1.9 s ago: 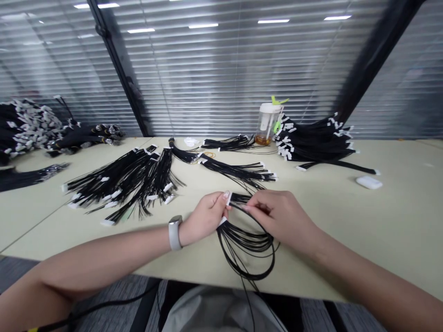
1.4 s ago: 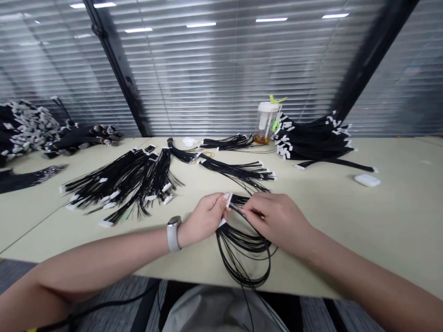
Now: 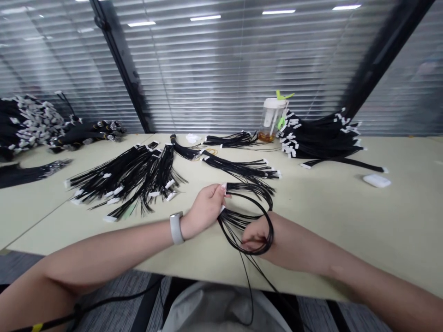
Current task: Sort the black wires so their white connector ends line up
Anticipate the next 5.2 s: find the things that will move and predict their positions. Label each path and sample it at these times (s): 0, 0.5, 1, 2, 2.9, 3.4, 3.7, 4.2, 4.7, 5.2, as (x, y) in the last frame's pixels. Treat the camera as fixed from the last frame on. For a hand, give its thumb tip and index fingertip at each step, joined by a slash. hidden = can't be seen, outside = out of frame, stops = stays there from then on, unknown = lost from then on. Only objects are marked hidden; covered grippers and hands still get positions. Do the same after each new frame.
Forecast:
black wire harness with white connectors: (247, 221) (249, 223) (248, 224) (252, 239) (251, 240) (252, 240) (252, 241) (252, 240) (253, 242) (252, 238)
left hand: (228, 183)/(227, 204) (231, 185)/(228, 206) (231, 185)/(230, 205) (238, 197)/(233, 217) (239, 198)/(234, 216) (239, 199)/(233, 218) (238, 198)/(233, 216) (237, 201)/(231, 219) (239, 202)/(232, 221) (238, 197)/(233, 216)
right hand: (249, 246)/(265, 261) (264, 230)/(271, 241) (309, 157)/(304, 147) (242, 204)/(254, 205) (243, 206)/(257, 205) (245, 209)/(257, 208) (243, 209)/(256, 209) (244, 207)/(258, 208) (241, 211)/(255, 210) (245, 207)/(249, 207)

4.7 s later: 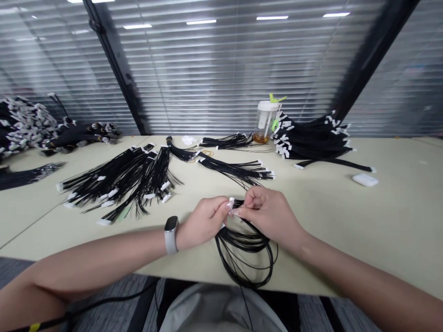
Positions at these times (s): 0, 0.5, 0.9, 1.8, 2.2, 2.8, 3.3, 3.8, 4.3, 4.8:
black wire harness with white connectors: (246, 242) (245, 238) (242, 227) (240, 214) (240, 214) (240, 215) (240, 213) (241, 227) (241, 236) (240, 237)
left hand: (233, 203)/(226, 221) (232, 198)/(227, 216) (224, 188)/(223, 209) (216, 183)/(218, 202) (219, 184)/(221, 200) (219, 182)/(219, 202) (216, 181)/(219, 198) (221, 187)/(222, 209) (225, 191)/(225, 214) (227, 191)/(224, 215)
right hand: (234, 211)/(248, 210) (238, 208)/(242, 207) (250, 208)/(252, 203) (232, 232)/(237, 245) (227, 231)/(232, 243) (237, 237)/(237, 245) (288, 169)/(279, 163) (250, 200)/(253, 207) (246, 206)/(244, 216) (244, 206)/(243, 212)

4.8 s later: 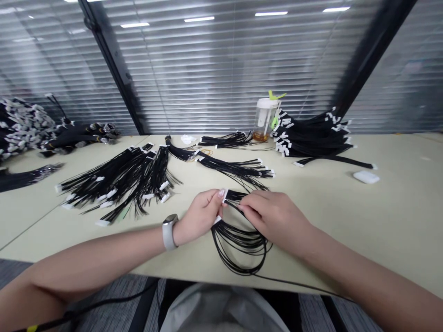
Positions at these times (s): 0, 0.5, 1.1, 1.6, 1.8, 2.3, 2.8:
black wire harness with white connectors: (240, 236) (240, 238) (237, 214) (229, 194) (233, 207) (238, 226) (238, 229)
left hand: (226, 191)/(224, 214) (227, 193)/(225, 213) (217, 180)/(216, 200) (206, 170)/(209, 185) (210, 175)/(213, 193) (219, 190)/(218, 210) (220, 191)/(219, 213)
right hand: (244, 205)/(243, 212) (243, 205)/(247, 211) (253, 198)/(261, 203) (274, 179)/(266, 172) (275, 181)/(271, 160) (248, 205)/(249, 215) (247, 205)/(251, 219)

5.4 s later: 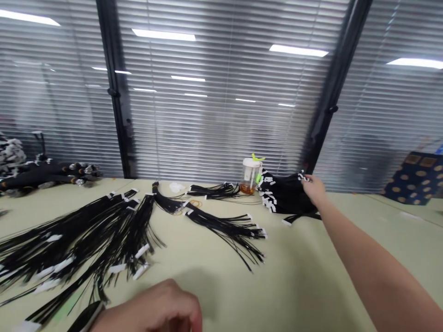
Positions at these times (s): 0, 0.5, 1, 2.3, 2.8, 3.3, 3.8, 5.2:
black wire harness with white connectors: hidden hidden (225, 223) (235, 293) (262, 295) (255, 283) (255, 281) (250, 277)
right hand: (299, 176)/(301, 175) (261, 197)/(258, 191) (241, 216)/(243, 213) (289, 260)/(290, 256) (302, 241)/(305, 228) (313, 241)/(306, 248) (321, 325)/(330, 331) (277, 251)/(261, 215)

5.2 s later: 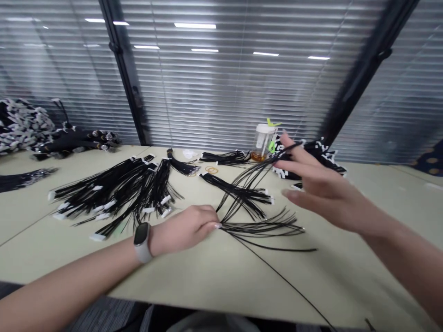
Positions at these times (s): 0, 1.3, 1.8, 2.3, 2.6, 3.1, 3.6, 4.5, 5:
black wire harness with white connectors: (256, 217) (256, 205) (253, 224) (244, 247) (241, 240) (243, 251) (247, 266) (246, 250) (245, 264)
left hand: (219, 225)/(217, 236) (221, 207)/(219, 210) (225, 198)/(216, 214) (223, 201)/(221, 220) (217, 197)/(214, 212) (215, 206)/(215, 219) (223, 213)/(220, 225) (220, 206)/(218, 220) (222, 211)/(220, 231)
right hand: (283, 197)/(271, 167) (307, 149)/(304, 160) (246, 181)/(251, 195) (225, 206)/(219, 197) (245, 206)/(251, 210) (251, 236)/(266, 252) (234, 241)/(250, 255) (313, 174)/(302, 167) (247, 222)/(247, 229)

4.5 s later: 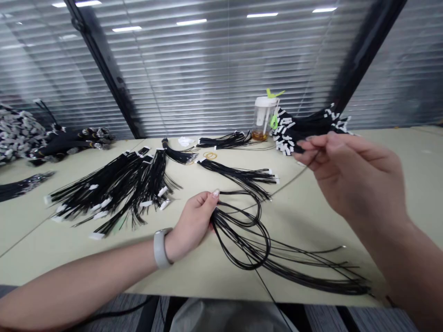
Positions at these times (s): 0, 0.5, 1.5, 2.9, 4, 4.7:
black wire harness with white connectors: (249, 238) (250, 252) (251, 263) (248, 251) (252, 260) (253, 264)
left hand: (219, 193)/(219, 207) (220, 199)/(220, 219) (228, 207)/(221, 225) (221, 196)/(217, 214) (229, 203)/(220, 222) (232, 209)/(221, 227)
right hand: (325, 144)/(311, 137) (249, 207)/(250, 215) (241, 211)/(247, 221) (259, 223)/(257, 231) (242, 210)/(252, 226) (244, 214)/(250, 224)

